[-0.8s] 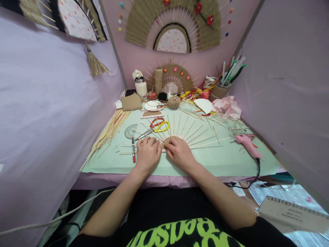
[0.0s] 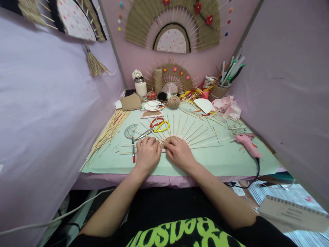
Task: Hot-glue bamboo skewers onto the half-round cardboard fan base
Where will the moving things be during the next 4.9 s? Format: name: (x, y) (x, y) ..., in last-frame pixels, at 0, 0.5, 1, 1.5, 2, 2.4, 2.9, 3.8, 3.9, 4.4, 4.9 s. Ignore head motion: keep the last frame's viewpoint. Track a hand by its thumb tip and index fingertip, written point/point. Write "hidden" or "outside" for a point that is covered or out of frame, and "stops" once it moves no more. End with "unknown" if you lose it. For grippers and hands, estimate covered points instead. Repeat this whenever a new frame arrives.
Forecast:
right hand: (167, 148)/(165, 148) (167, 148)/(165, 148) (167, 148)/(165, 148) (167, 148)/(165, 148) (167, 148)/(165, 148) (167, 148)/(165, 148) (166, 148)/(165, 148) (168, 147)/(164, 147) (168, 148)/(164, 147) (167, 148)/(164, 148) (173, 140)/(170, 139)

